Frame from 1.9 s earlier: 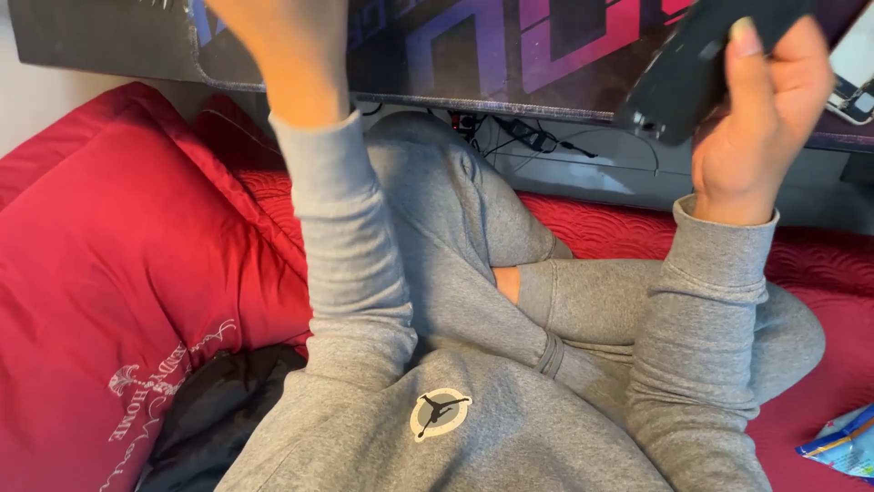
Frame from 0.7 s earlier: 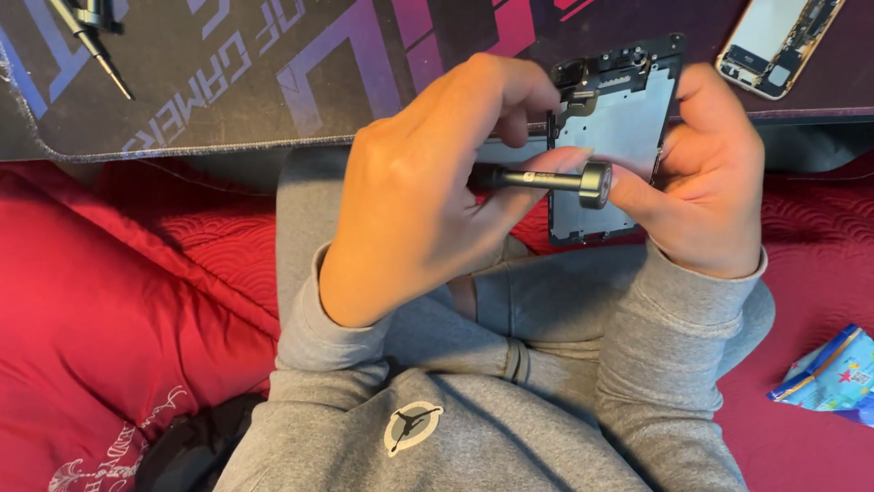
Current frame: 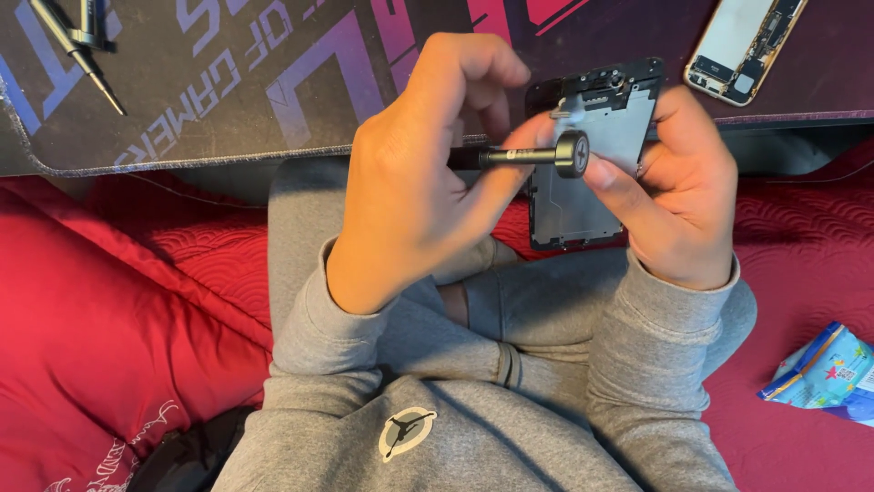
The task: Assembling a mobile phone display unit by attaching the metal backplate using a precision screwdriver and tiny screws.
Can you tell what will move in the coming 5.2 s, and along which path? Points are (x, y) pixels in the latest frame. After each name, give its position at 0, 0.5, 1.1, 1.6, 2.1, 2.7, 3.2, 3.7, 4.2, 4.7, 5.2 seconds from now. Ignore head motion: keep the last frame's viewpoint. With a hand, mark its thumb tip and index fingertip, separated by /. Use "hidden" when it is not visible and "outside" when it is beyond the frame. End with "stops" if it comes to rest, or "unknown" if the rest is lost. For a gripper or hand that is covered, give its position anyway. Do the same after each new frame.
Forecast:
phone display unit with metal backplate: (590, 157) (594, 162) (645, 97) (628, 65) (549, 2) outside outside outside outside outside outside
dark precision screwdriver with cross-marked cap: (492, 156) (482, 171) (522, 157) (376, 29) (298, 2) outside (484, 94) (393, 83) (488, 102) (512, 102) (498, 101)
home button with flex cable: hidden hidden hidden hidden hidden hidden (501, 91) (380, 36) stops
left hand: (544, 127)/(514, 91) (549, 122)/(528, 92) (552, 163)/(549, 161) (366, 49)/(347, 12) outside outside (482, 35)/(489, 39) (412, 31)/(407, 3) (473, 38)/(490, 20) (505, 43)/(509, 31) (478, 35)/(502, 32)
right hand: (592, 161)/(605, 108) (594, 154)/(604, 104) (651, 90)/(685, 16) (600, 90)/(612, 84) (533, 40)/(557, 30) (510, 16)/outside (516, 7)/outside outside outside outside/(513, 13) outside

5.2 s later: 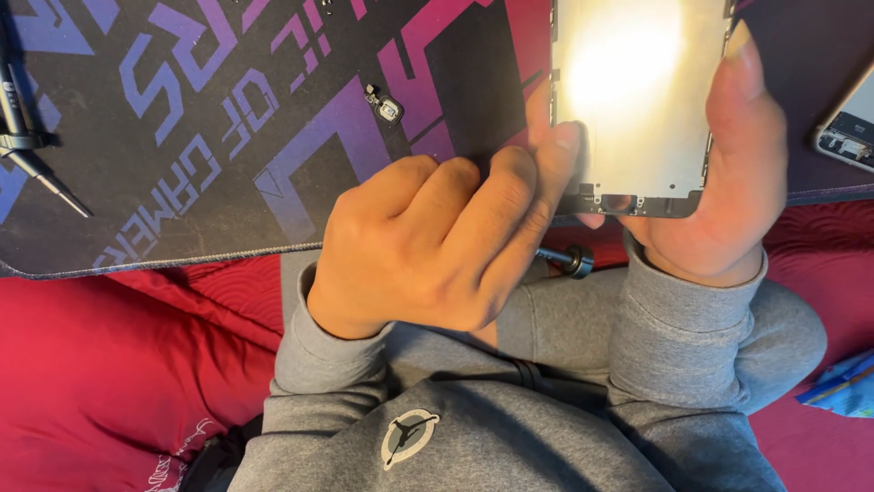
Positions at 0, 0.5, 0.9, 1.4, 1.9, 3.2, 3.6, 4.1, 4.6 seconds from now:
phone display unit with metal backplate: (636, 82) (631, 86) (619, 96) (613, 106) (625, 104) (632, 24) (650, 28) (708, 55) (708, 58)
dark precision screwdriver with cross-marked cap: (544, 254) (528, 278) (531, 302) (596, 322) (606, 314) (607, 298) (597, 288) (579, 331) (537, 269)
left hand: (518, 167)/(551, 140) (529, 212)/(551, 162) (565, 261)/(580, 180) (614, 220)/(607, 203) (592, 232)/(626, 187) (590, 227)/(643, 158) (582, 206)/(650, 157) (600, 254)/(638, 210) (538, 168)/(580, 141)
right hand: (738, 53)/(583, 60) (724, 69)/(554, 77) (710, 99)/(529, 119) (696, 141)/(533, 142) (721, 146)/(535, 134) (675, 90)/(549, 90) (710, 53)/(624, 139) (860, 106)/(597, 48) (840, 91)/(628, 12)

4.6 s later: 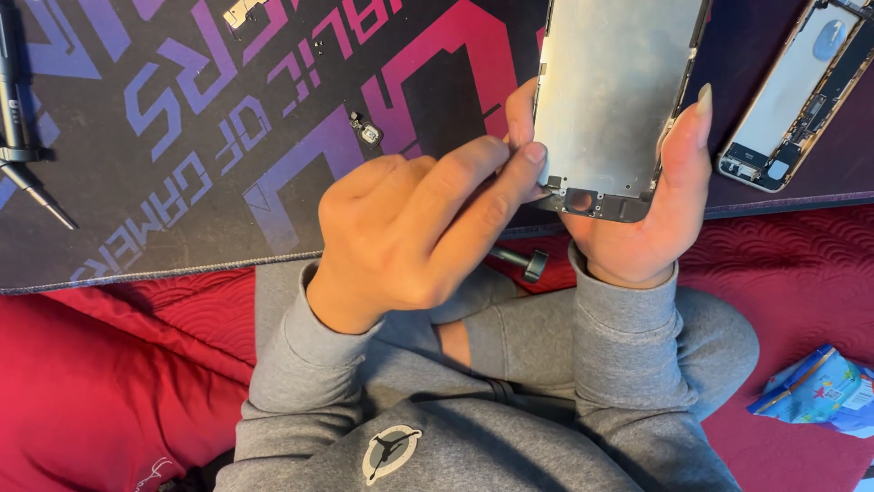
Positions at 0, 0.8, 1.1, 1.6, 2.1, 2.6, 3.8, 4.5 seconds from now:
phone display unit with metal backplate: (615, 85) (627, 86) (628, 87) (625, 90) (652, 73) (586, 83) (590, 92) (582, 90)
dark precision screwdriver with cross-marked cap: (500, 253) (501, 275) (506, 289) (511, 290) (265, 352) (372, 179) (486, 262) (503, 244)
home button with flex cable: (369, 131) (369, 131) (369, 131) (369, 131) (369, 131) hidden (527, 174) (526, 171)
left hand: (498, 168)/(530, 148) (499, 186)/(512, 184) (492, 216)/(517, 200) (505, 189)/(531, 190) (338, 199)/(354, 168) (337, 118)/(352, 139) (470, 287)/(511, 180) (489, 166)/(506, 168)
right hand: (699, 106)/(560, 53) (604, 153)/(629, 41) (580, 147)/(628, 56) (582, 153)/(656, 24) (603, 99)/(643, 21) (607, 129)/(570, 93) (550, 172)/(629, 16) (541, 169)/(606, 25)

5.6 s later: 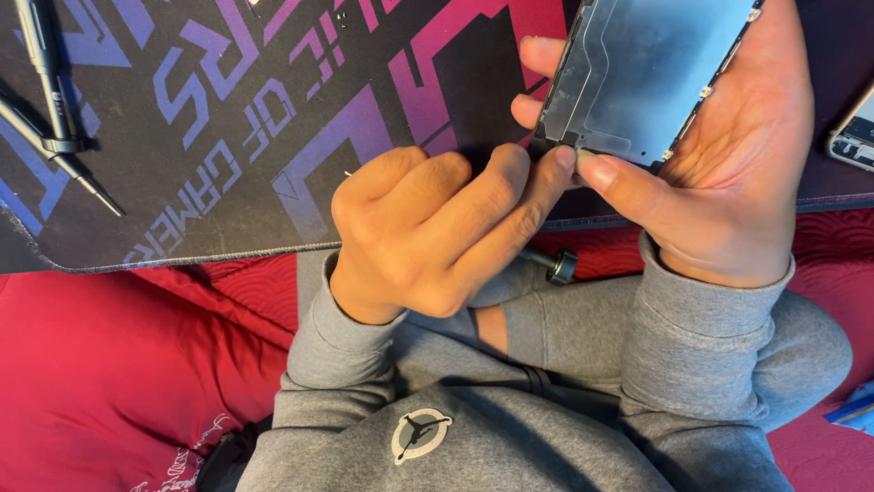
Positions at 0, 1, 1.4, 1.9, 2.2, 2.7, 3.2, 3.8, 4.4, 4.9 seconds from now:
phone display unit with metal backplate: (651, 57) (646, 70) (645, 73) (657, 54) (642, 65) (639, 81) (643, 74) (641, 79) (654, 79) (660, 67)
dark precision screwdriver with cross-marked cap: (535, 257) (552, 271) (537, 264) (248, 91) (276, 75) (265, 86) (529, 324) (545, 271) (522, 270) (534, 265)
home button with flex cable: (576, 161) (593, 174) (586, 178) (577, 158) (591, 169) (608, 174) (580, 177) hidden hidden hidden
small metal bracket: hidden hidden hidden hidden hidden hidden (568, 248) (573, 180) (589, 182) (588, 178)
left hand: (537, 155)/(558, 150) (542, 177)/(560, 165) (530, 173)/(552, 169) (246, 73)/(238, 49) (276, 89)/(254, 95) (251, 115)/(233, 104) (515, 240)/(527, 239) (549, 176)/(551, 183) (530, 176)/(558, 167) (540, 171)/(567, 157)
right hand: (580, 147)/outside (624, 174)/outside (624, 179)/outside (592, 133)/(650, 1) (598, 146)/(606, 28) (620, 153)/(606, 50) (643, 185)/outside (605, 161)/outside (639, 172)/outside (608, 166)/outside

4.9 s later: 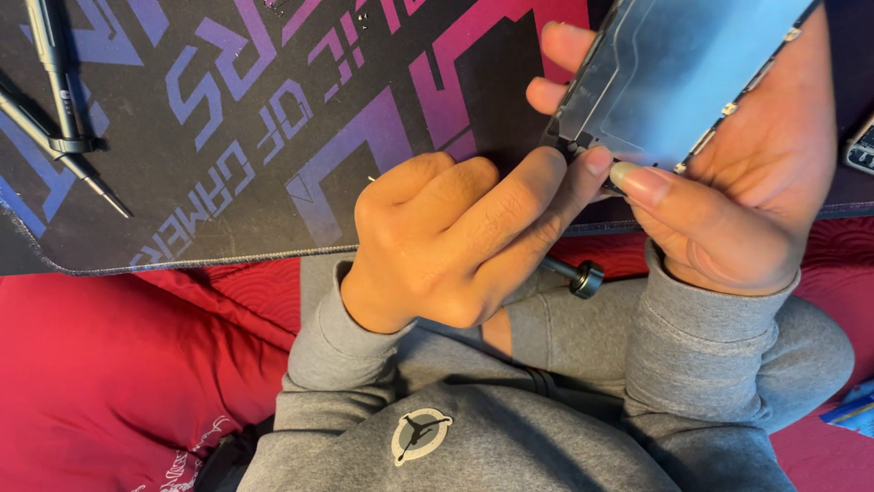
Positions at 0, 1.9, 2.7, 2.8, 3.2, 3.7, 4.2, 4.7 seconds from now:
phone display unit with metal backplate: (683, 66) hidden hidden (610, 96) (645, 46) (641, 50) stops
dark precision screwdriver with cross-marked cap: (557, 267) (173, 110) (159, 112) (157, 155) (461, 216) (497, 218) (498, 220) (503, 215)
small metal bracket: (609, 178) hidden hidden (572, 158) (564, 163) stops
left hand: (566, 170)/(592, 156) (176, 72)/(218, 58) (197, 61)/(197, 47) (247, 103)/(206, 75) (499, 267)/(471, 224) (539, 257)/(502, 228) (547, 274)/(498, 226) (547, 261)/(507, 223)

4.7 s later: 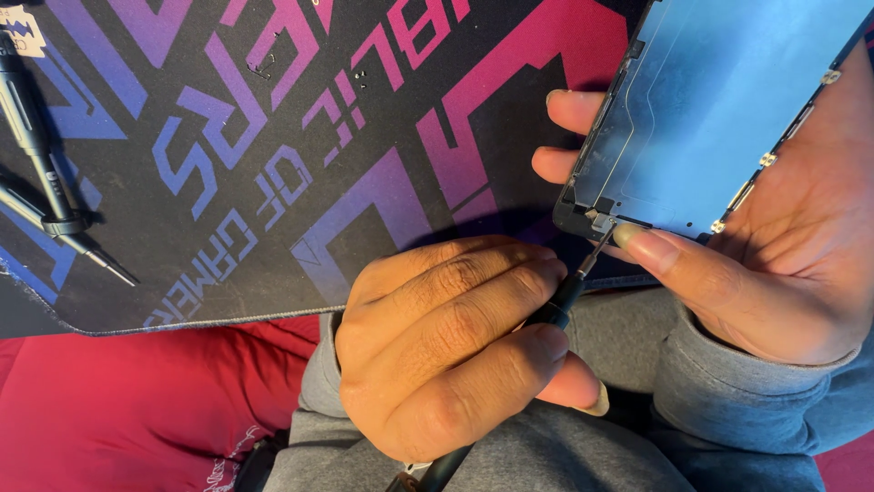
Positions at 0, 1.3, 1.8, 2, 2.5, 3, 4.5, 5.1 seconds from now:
phone display unit with metal backplate: (710, 102) (799, 83) (770, 102) (759, 110) (760, 105) (766, 98) (702, 113) (697, 113)
dark precision screwdriver with cross-marked cap: (542, 323) (479, 284) (395, 298) (426, 296) (415, 295) (462, 250) (506, 351) (505, 348)
small metal bracket: (605, 224) (747, 137) (746, 147) (745, 152) (742, 150) (730, 155) (614, 211) (604, 208)
tiny screw: hidden (495, 131) (495, 131) (495, 131) (495, 131) (498, 114) (591, 220) (588, 210)
left hand: (600, 389)/(547, 333) (539, 255)/(492, 196) (490, 266)/(422, 222) (478, 249)/(463, 217) (473, 279)/(461, 234) (462, 232)/(487, 220) (594, 373)/(533, 316) (589, 347)/(544, 296)
right hand: (632, 235)/(717, 2) outside/(873, 62) unknown

